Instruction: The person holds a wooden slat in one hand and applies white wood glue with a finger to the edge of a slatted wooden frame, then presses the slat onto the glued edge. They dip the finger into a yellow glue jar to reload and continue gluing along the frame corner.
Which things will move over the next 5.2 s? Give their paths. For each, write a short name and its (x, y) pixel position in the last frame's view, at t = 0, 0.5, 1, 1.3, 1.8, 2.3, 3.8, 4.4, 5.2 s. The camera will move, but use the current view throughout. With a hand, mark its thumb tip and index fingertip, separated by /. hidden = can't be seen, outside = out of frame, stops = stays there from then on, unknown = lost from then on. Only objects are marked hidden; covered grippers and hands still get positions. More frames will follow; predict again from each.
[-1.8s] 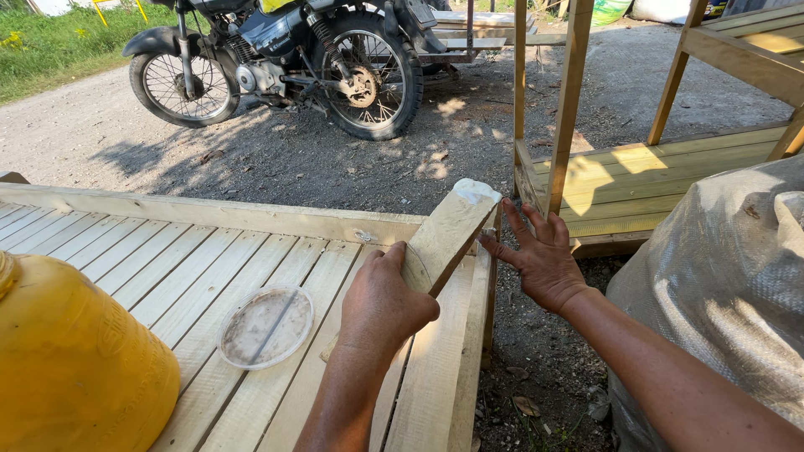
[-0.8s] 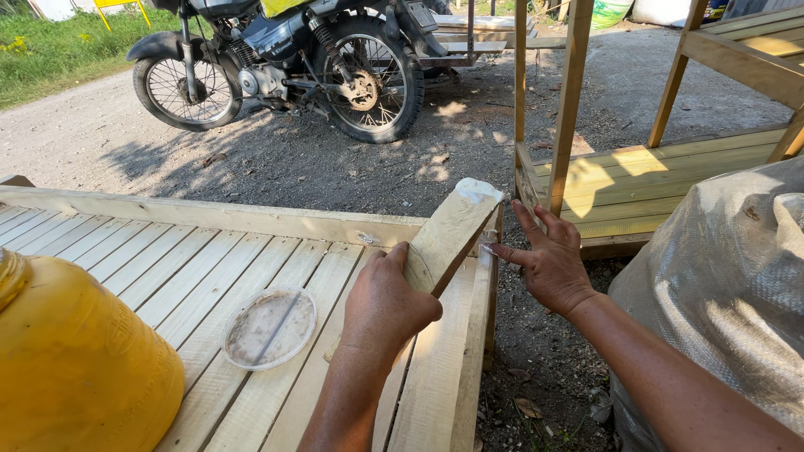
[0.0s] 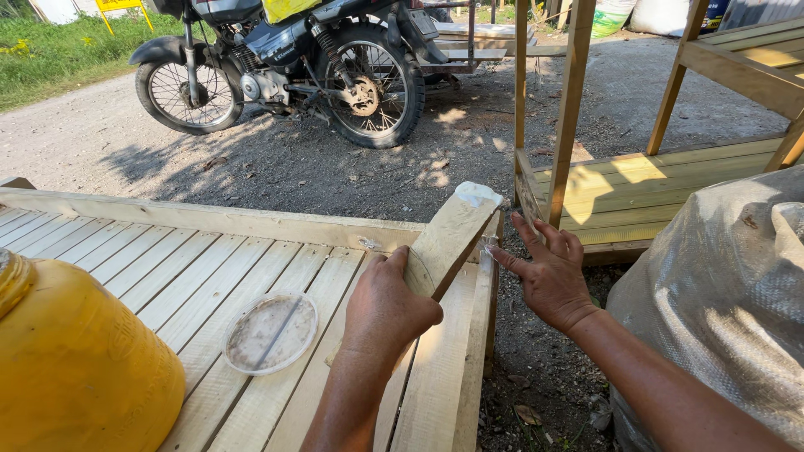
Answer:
short wooden slat with white glue on one end: (418, 267) (419, 267) (419, 266) (414, 274) (425, 289) (425, 291) (424, 283) (437, 289) (437, 282)
left hand: (426, 320)/(399, 252) (429, 319)/(399, 251) (428, 319)/(398, 250) (415, 318)/(396, 255) (417, 320)/(417, 261) (418, 324)/(420, 263) (428, 336)/(411, 258) (419, 326)/(435, 256) (489, 301)/(521, 251)
right hand: (528, 264)/(490, 257) (531, 276)/(512, 262) (518, 284)/(507, 257) (517, 272)/(497, 246) (546, 239)/(501, 225) (553, 256)/(505, 245) (539, 292)/(528, 266) (527, 354)/(513, 354) (507, 362)/(495, 362)

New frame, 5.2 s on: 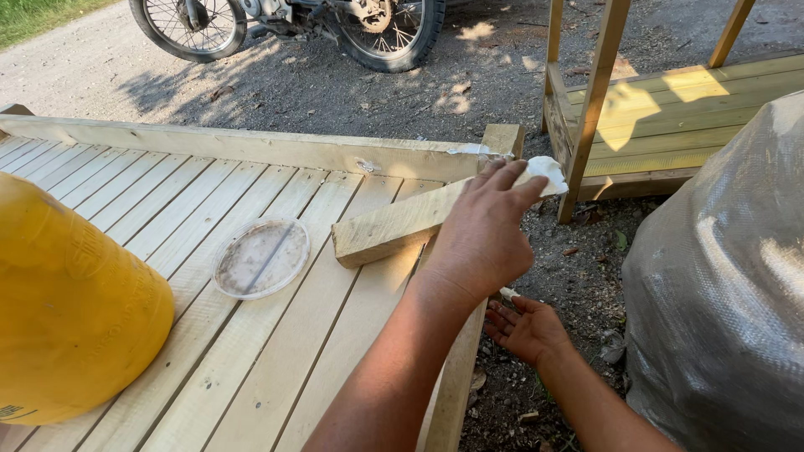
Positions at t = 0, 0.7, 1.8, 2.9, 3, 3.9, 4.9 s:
short wooden slat with white glue on one end: (442, 211) (451, 203) (451, 203) (451, 203) (451, 203) (442, 195) (445, 187)
left hand: (499, 232)/(541, 175) (527, 265)/(568, 234) (533, 259)/(568, 232) (535, 262)/(571, 234) (531, 268)/(567, 238) (445, 234)/(425, 195) (440, 216)/(438, 151)
right hand: (519, 297)/(506, 297) (509, 295)/(487, 287) (490, 283)/(478, 264) (493, 277)/(490, 254) (494, 278)/(491, 255) (597, 257)/(579, 200) (535, 337)/(511, 310)

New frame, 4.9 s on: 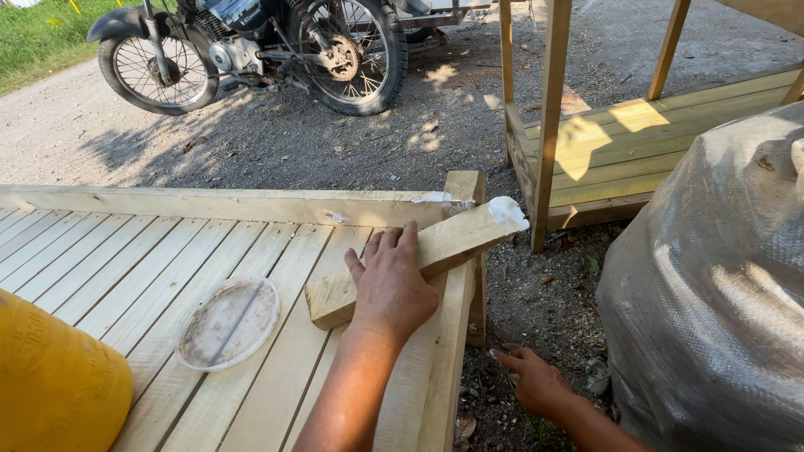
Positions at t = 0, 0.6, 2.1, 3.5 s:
left hand: (414, 283)/(408, 223) (459, 261)/(476, 227) (466, 259)/(483, 232) (409, 307)/(390, 245)
right hand: (518, 379)/(493, 353) (506, 356)/(490, 340) (512, 343)/(475, 325) (536, 291)/(518, 259)

